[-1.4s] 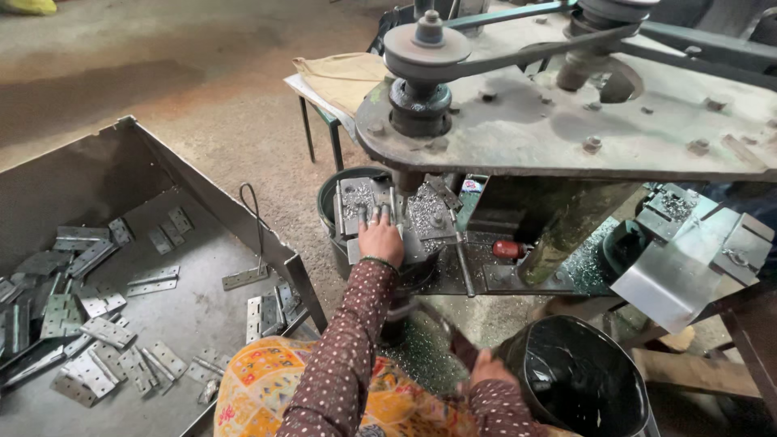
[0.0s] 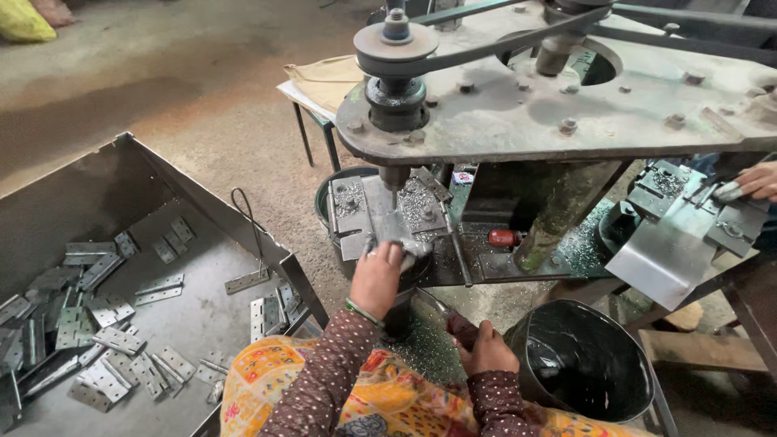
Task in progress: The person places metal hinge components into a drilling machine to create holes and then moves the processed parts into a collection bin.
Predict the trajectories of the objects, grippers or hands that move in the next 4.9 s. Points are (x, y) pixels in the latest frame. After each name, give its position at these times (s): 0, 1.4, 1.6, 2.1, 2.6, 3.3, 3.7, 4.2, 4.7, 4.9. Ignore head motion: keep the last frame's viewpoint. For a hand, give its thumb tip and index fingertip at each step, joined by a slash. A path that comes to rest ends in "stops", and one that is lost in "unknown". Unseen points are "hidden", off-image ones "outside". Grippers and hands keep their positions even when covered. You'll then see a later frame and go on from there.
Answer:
drill press lever with red grip: (458, 325) (460, 328) (462, 324) (462, 319) (464, 322) (457, 337) (471, 322) (480, 329) (477, 326) (468, 330)
steel hinge: (406, 246) (387, 224) (386, 224) (384, 214) (382, 204) (378, 190) stops
steel hinge: (263, 316) (263, 316) (263, 316) (263, 316) (263, 316) (263, 316) (263, 316) (272, 311) (249, 334) (234, 295)
left hand: (404, 254)/(399, 249) (399, 238)/(391, 240) (396, 249)/(391, 244) (393, 238)/(391, 240) (391, 235)/(391, 237) (393, 221)/(390, 219) (324, 251)/(314, 245) (261, 315)/(269, 296) (235, 341)/(235, 321) (214, 316)/(223, 299)
right hand: (458, 345)/(486, 334) (465, 356)/(485, 336) (486, 329)/(500, 340) (473, 350)/(492, 331) (475, 357)/(494, 340) (458, 381)/(486, 346) (473, 344)/(499, 329) (479, 347)/(504, 333) (474, 343)/(502, 328) (465, 345)/(492, 330)

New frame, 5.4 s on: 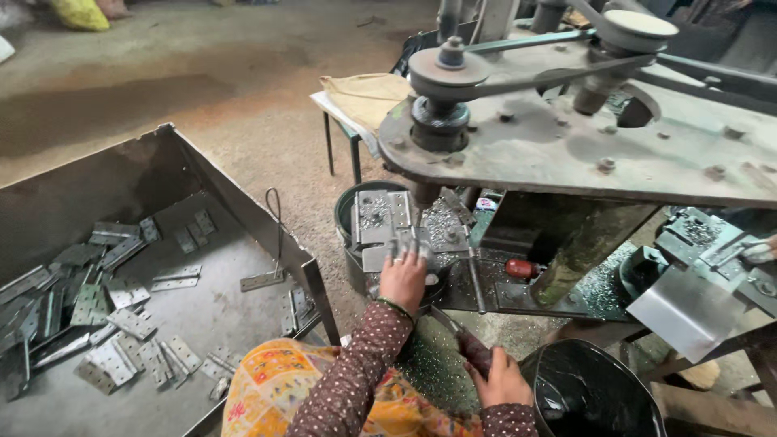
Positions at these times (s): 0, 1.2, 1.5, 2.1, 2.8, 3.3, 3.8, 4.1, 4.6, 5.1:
drill press lever with red grip: (470, 345) (470, 367) (471, 345) (467, 365) (464, 363) (468, 344) (470, 345) (468, 349) (467, 347) (465, 356)
steel hinge: (408, 246) (400, 235) (398, 221) (400, 211) (400, 205) (416, 255) (403, 236) (389, 241) (405, 239) (405, 239)
left hand: (419, 269)/(420, 251) (409, 254)/(407, 250) (405, 251)/(404, 251) (408, 240)/(407, 241) (403, 235)/(402, 235) (406, 281)/(407, 260) (408, 244)/(409, 229) (388, 275)/(371, 260) (411, 261)/(407, 245) (412, 257)/(406, 250)
right hand: (470, 366)/(498, 352) (469, 407)/(501, 389) (478, 385)/(502, 365) (469, 403)/(501, 380) (460, 406)/(485, 370) (471, 367)/(497, 356) (471, 369)/(496, 358) (470, 370)/(494, 357) (470, 373)/(495, 355) (469, 396)/(492, 367)

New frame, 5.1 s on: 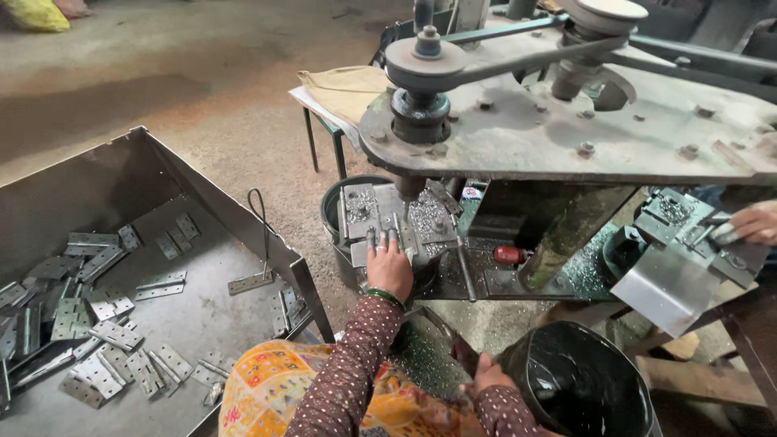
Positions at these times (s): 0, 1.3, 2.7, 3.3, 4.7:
drill press lever with red grip: (461, 350) (465, 360) (482, 344) (468, 349) (465, 345)
steel hinge: (397, 235) (390, 204) stops
steel hinge: (147, 371) (147, 371) (155, 366) (303, 241) (392, 234)
left hand: (404, 253)/(398, 246) (400, 237)/(398, 233) (183, 375)/(176, 366) (305, 269)/(308, 255) (400, 255)/(397, 252)
right hand: (467, 389)/(489, 359) (468, 388)/(489, 372) (472, 357)/(489, 355) (461, 359)/(493, 347) (467, 389)/(496, 348)

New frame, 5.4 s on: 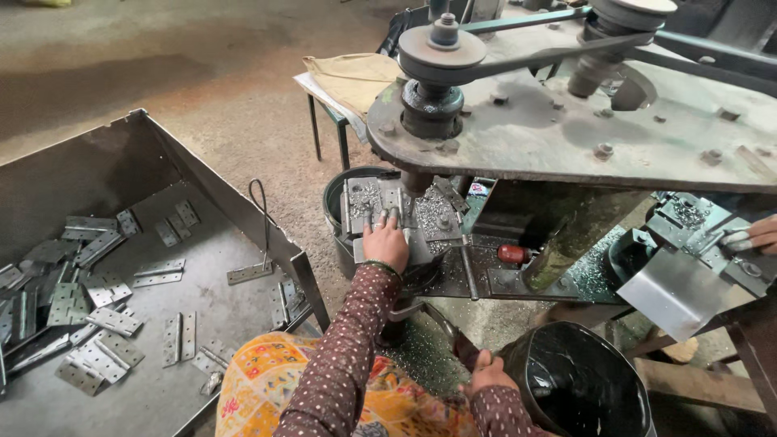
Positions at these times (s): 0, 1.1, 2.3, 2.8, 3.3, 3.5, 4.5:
steel hinge: (393, 200) (394, 203) (408, 243) (400, 220) (388, 240) (408, 242) (400, 228)
left hand: (399, 235)/(398, 237) (401, 241)/(395, 242) (416, 292)/(403, 295) (415, 243)/(397, 240) (381, 270)/(373, 244) (410, 280)/(403, 266) (408, 248)/(403, 241)
right hand: (479, 361)/(495, 374) (475, 362)/(492, 371) (470, 363)/(493, 345) (468, 366)/(489, 347) (468, 365)/(490, 347) (471, 367)/(492, 348) (460, 397)/(487, 359)

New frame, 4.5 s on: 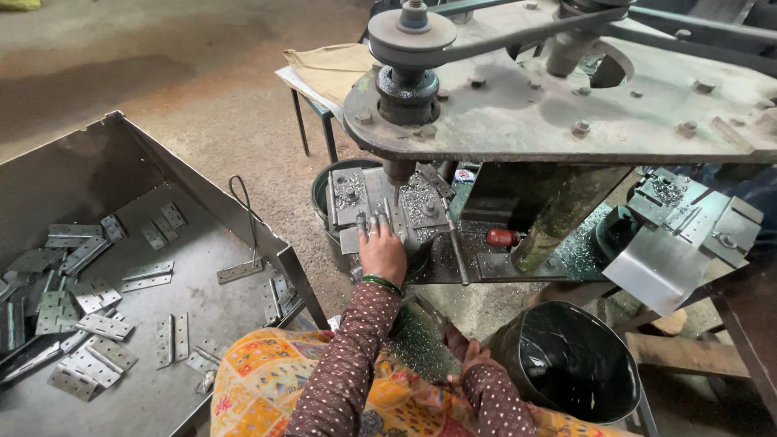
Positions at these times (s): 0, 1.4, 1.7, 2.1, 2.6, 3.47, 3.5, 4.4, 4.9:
drill press lever with red grip: (454, 339) (456, 325) (453, 340) (472, 322) (471, 326) (464, 330) (467, 329) (458, 332) (462, 335)
steel hinge: (386, 218) (376, 194) (374, 189) (388, 193) (388, 193) (388, 193) (388, 193) (388, 193) hidden
steel hinge: (172, 339) (172, 339) (172, 339) (172, 339) (196, 323) (353, 227) (361, 228) (394, 220) (393, 217)
left hand: (394, 238)/(389, 231) (386, 229)/(384, 233) (389, 222)/(384, 224) (230, 284)/(218, 278) (212, 331)/(173, 326) (361, 255)/(331, 226) (376, 254)/(344, 222) (403, 246)/(396, 242) (401, 251)/(395, 255)
right hand: (453, 380)/(478, 343) (461, 367)/(483, 347) (452, 382)/(481, 353) (468, 337)/(500, 336) (473, 328)/(472, 327) (459, 339)/(494, 336) (460, 339)/(494, 337) (481, 331)/(489, 348) (474, 350)/(486, 352)

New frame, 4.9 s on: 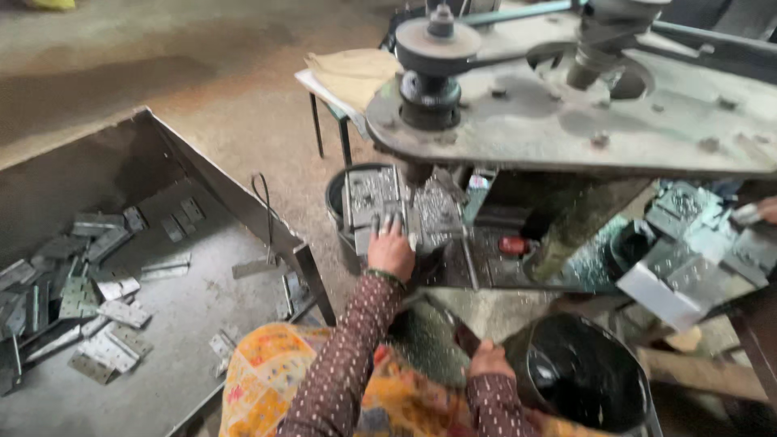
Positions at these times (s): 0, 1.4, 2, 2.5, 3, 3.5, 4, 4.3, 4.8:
steel hinge: (398, 216) (390, 204) (390, 200) (389, 200) (417, 251) (374, 207) (386, 206) (400, 232) (401, 226)
left hand: (406, 249)/(400, 253) (404, 231)/(397, 235) (398, 231)/(395, 231) (402, 232)/(395, 233) (417, 264)/(415, 252) (383, 245)/(383, 232) (365, 223)/(366, 212) (400, 260)/(396, 251) (403, 252)/(398, 245)
right hand: (475, 351)/(488, 353) (475, 370)/(491, 350) (478, 365)/(496, 356) (464, 380)/(495, 360) (461, 350)/(491, 343) (467, 359)/(491, 341) (465, 354)/(491, 341) (468, 359)/(491, 343) (469, 359)/(493, 340)

